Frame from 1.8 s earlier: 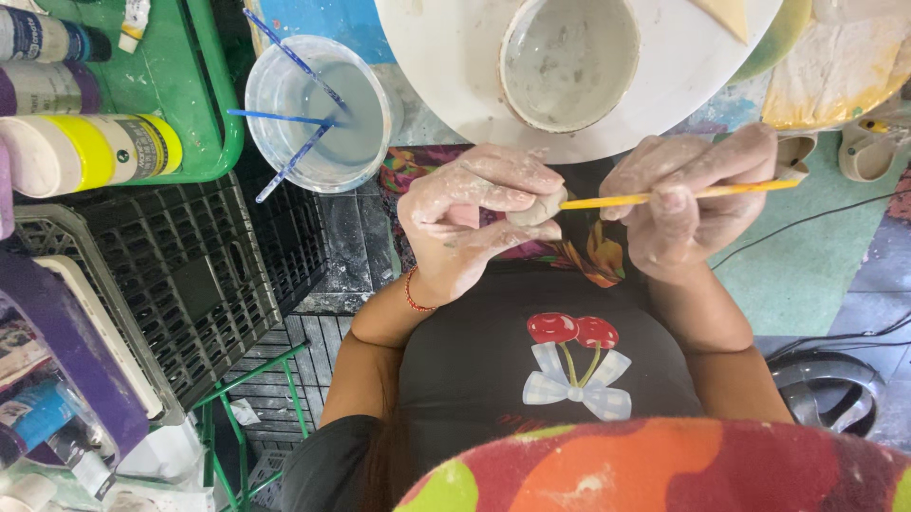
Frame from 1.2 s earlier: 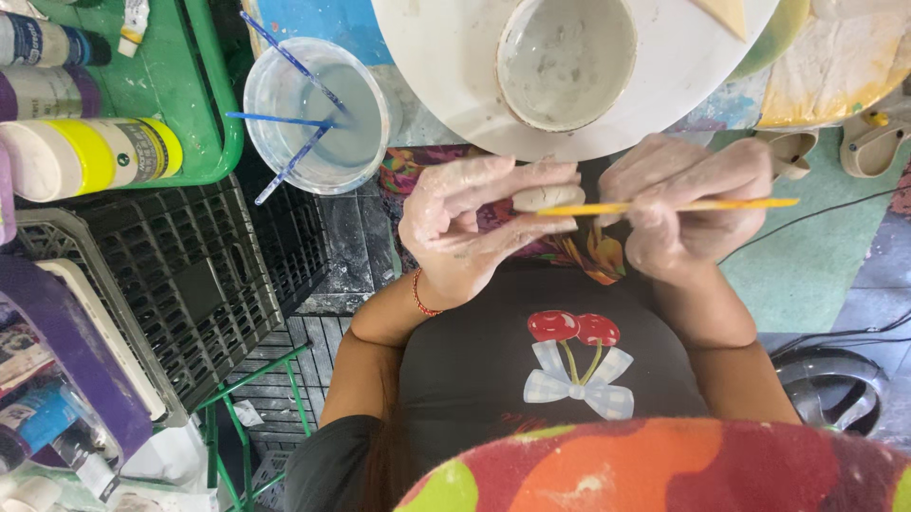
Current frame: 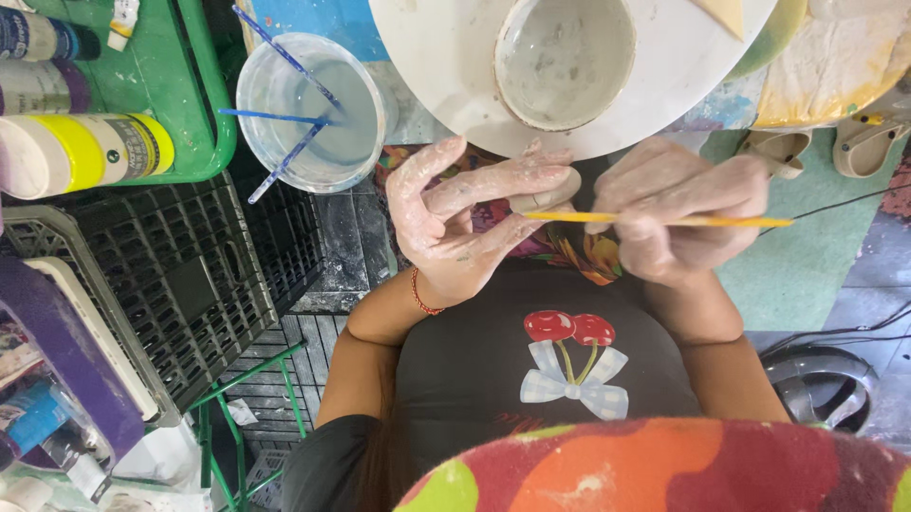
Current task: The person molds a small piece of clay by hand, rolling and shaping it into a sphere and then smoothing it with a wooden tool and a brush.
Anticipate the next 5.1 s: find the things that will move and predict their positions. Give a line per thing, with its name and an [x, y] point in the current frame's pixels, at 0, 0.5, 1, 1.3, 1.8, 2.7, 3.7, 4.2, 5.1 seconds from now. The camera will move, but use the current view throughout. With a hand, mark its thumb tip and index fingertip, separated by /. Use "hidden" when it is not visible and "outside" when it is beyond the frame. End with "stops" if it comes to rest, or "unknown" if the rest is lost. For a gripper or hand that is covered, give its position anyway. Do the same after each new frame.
small lump of gray clay: [548, 193] [543, 192] [550, 195] [548, 194] [551, 187] hidden [542, 189] [583, 200] [581, 195]
yellow-handled paintbrush: [655, 219] [671, 202] [677, 213] [688, 201] [675, 212] [429, 129] [704, 195] [696, 259] [710, 228]
left hand: [541, 210]/[487, 152] [544, 211]/[476, 152] [547, 212]/[481, 150] [543, 216]/[416, 119] [547, 210]/[414, 116] [526, 207]/[512, 181] [536, 210]/[522, 149] [557, 228]/[565, 196] [561, 222]/[563, 191]
right hand: [640, 209]/[685, 183] [640, 195]/[687, 178] [658, 197]/[699, 177] [665, 189]/[705, 174] [656, 199]/[704, 183] [444, 161]/[450, 129] [687, 205]/[714, 171] [677, 264]/[705, 228] [701, 226]/[709, 201]

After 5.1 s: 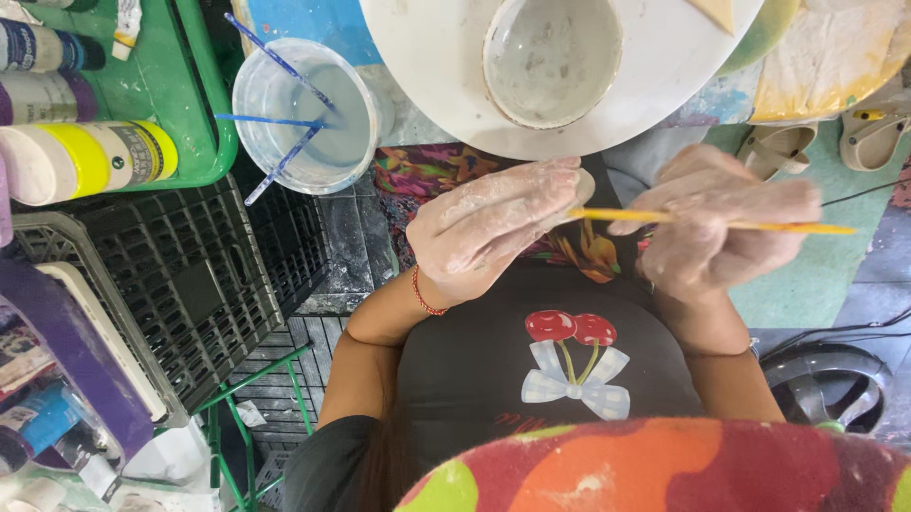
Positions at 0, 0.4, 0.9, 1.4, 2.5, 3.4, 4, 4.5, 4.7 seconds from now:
small lump of gray clay: [578, 191] [569, 188] [574, 187] [575, 197] [550, 217] [498, 212] [468, 209] [510, 230] [523, 231]
yellow-handled paintbrush: [709, 222] [710, 211] [689, 213] [722, 224] [714, 175] [300, 114] [591, 198] [657, 229] [646, 237]
left hand: [559, 218]/[559, 186] [559, 204]/[540, 154] [559, 203]/[522, 171] [562, 214]/[530, 175] [548, 240]/[526, 227] [449, 202]/[449, 181] [478, 218]/[470, 199] [515, 238]/[506, 222] [522, 246]/[510, 228]
right hand: [700, 220]/[708, 195] [695, 214]/[710, 185] [676, 204]/[697, 185] [716, 206]/[724, 184] [716, 158]/[737, 154] [314, 130]/[304, 95] [580, 186]/[629, 155] [668, 218]/[702, 191] [653, 229]/[699, 202]

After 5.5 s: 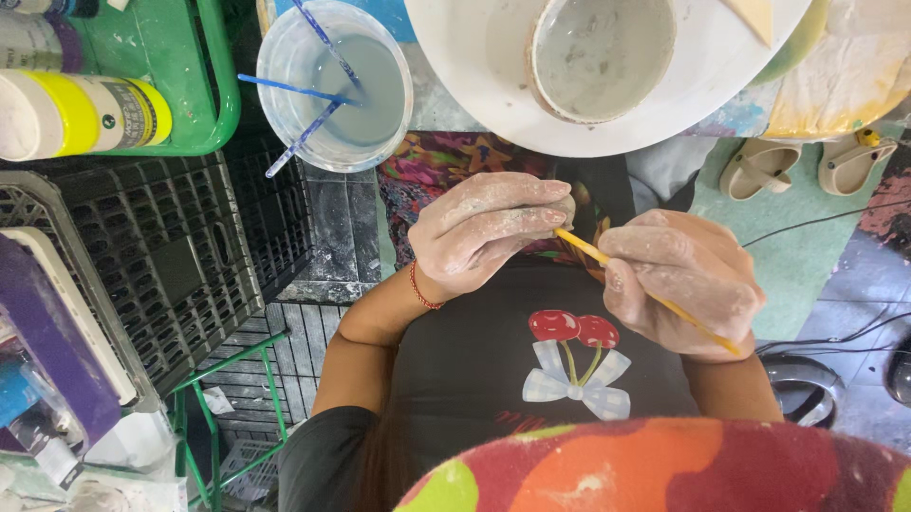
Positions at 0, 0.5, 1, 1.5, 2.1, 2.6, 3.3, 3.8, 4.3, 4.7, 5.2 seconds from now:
small lump of gray clay: [561, 212] [564, 203] [508, 192] [519, 198] [498, 173] [485, 177] hidden hidden [381, 123] [541, 181] [562, 207]
yellow-handled paintbrush: [646, 290] [647, 273] [771, 293] [802, 51] [672, 95] [852, 7] [807, 3] [799, 5] [810, 40] stops
left hand: [554, 232]/[553, 207] [557, 226]/[558, 200] [516, 205]/[516, 190] [517, 207]/[515, 173] [491, 181]/[499, 166] [485, 189]/[482, 141] [343, 88]/[342, 85] [346, 78]/[346, 65] [377, 134]/[330, 105] [509, 214]/[479, 165] [458, 79]/[627, 5]
right hand: [608, 245]/[645, 280] [605, 231]/[625, 260] [822, 259]/[803, 264] [790, 54]/[794, 33] [709, 68]/[754, 58] outside [802, 28]/[805, 4] [791, 33]/[790, 14] [758, 44]/[794, 18] [531, 204]/[565, 145] [558, 214]/[579, 178]

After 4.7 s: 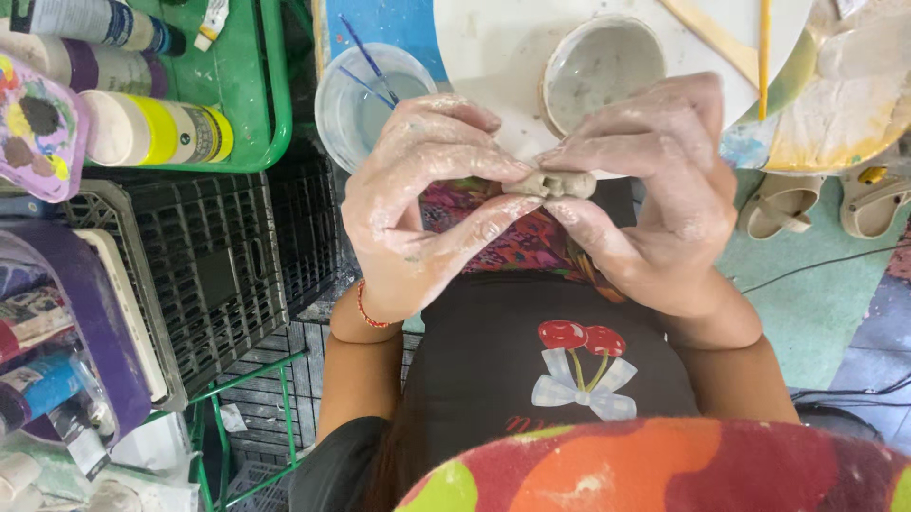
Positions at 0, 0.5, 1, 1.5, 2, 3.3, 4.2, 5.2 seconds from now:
small lump of gray clay: [551, 185] [571, 213] [551, 192] [574, 220] [580, 233] [586, 230] [588, 223] [586, 209]
left hand: [523, 213]/[498, 168] [483, 101]/[627, 44] [540, 110]/[632, 63] [553, 139]/[655, 129] [563, 167]/[664, 190] [552, 120]/[635, 98] [532, 147]/[636, 125] [587, 122]/[647, 69]
right hand: [542, 204]/[573, 156] [568, 221]/[586, 187] [570, 244]/[567, 190] [578, 236]/[746, 137] [589, 242]/[587, 195] [599, 226]/[650, 118] [584, 239]/[618, 149] [601, 231]/[587, 157]

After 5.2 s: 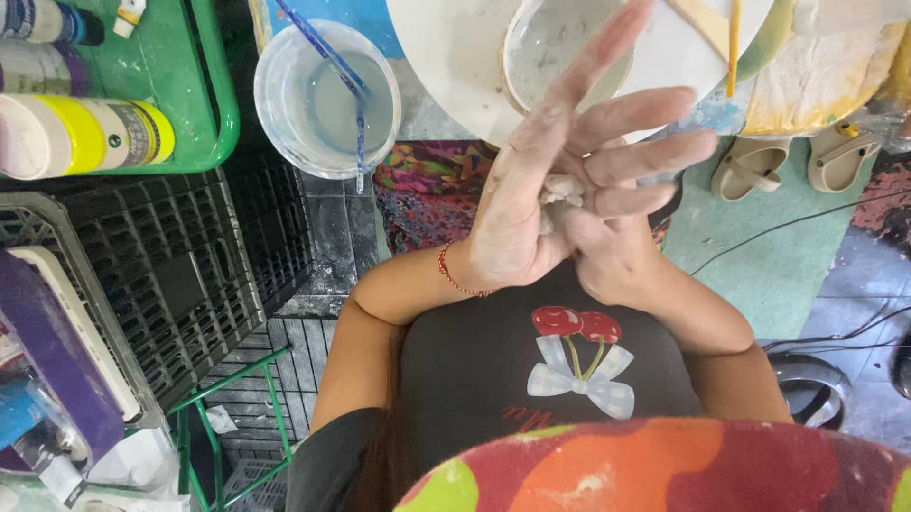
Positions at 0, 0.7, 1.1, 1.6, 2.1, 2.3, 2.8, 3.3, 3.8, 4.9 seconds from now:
small lump of gray clay: [559, 192] [558, 213] [552, 204] [531, 197] [550, 202] [546, 194] [543, 216] [551, 225] [564, 229] [549, 210]
left hand: [552, 97]/[617, 31] [477, 105]/[649, 86] [495, 127]/[612, 49] [423, 110]/[585, 92] [408, 107]/[603, 77] [425, 89]/[598, 23] [466, 126]/[642, 41] [440, 131]/[646, 45] [521, 123]/[608, 4] [444, 133]/[622, 45]
right hand: [576, 214]/[558, 132] [559, 223]/[564, 152] [556, 214]/[563, 139] [530, 240]/[554, 139] [552, 215]/[549, 167] [553, 209]/[550, 143] [567, 222]/[544, 139] [551, 227]/[558, 167] [557, 234]/[580, 149] [557, 218]/[563, 134]

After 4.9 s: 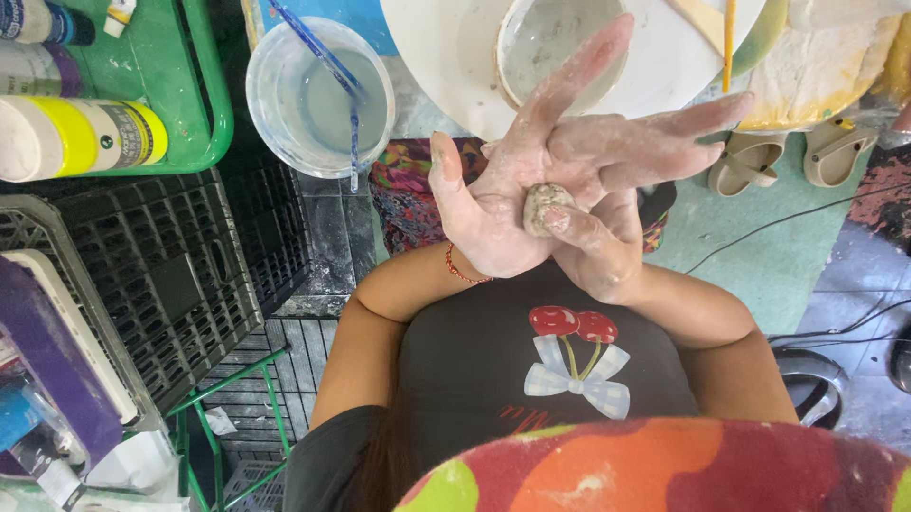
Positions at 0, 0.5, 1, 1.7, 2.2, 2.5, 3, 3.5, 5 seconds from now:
small lump of gray clay: [547, 209] [542, 204] [552, 207] [539, 235] [556, 225] [561, 216] [566, 208] [573, 199] [576, 239]
left hand: [441, 132]/[616, 44] [455, 122]/[597, 32] [403, 145]/[585, 53] [552, 174]/[605, 32] [507, 187]/[613, 136] [514, 148]/[627, 86] [429, 100]/[537, 190] [498, 82]/[656, 125] [578, 113]/[610, 41]
right hand: [554, 217]/[560, 133] [556, 201]/[573, 129] [539, 222]/[558, 139] [586, 265]/[544, 169] [564, 233]/[548, 197] [558, 223]/[534, 162] [544, 248]/[548, 128] [557, 244]/[563, 143] [576, 218]/[560, 126]

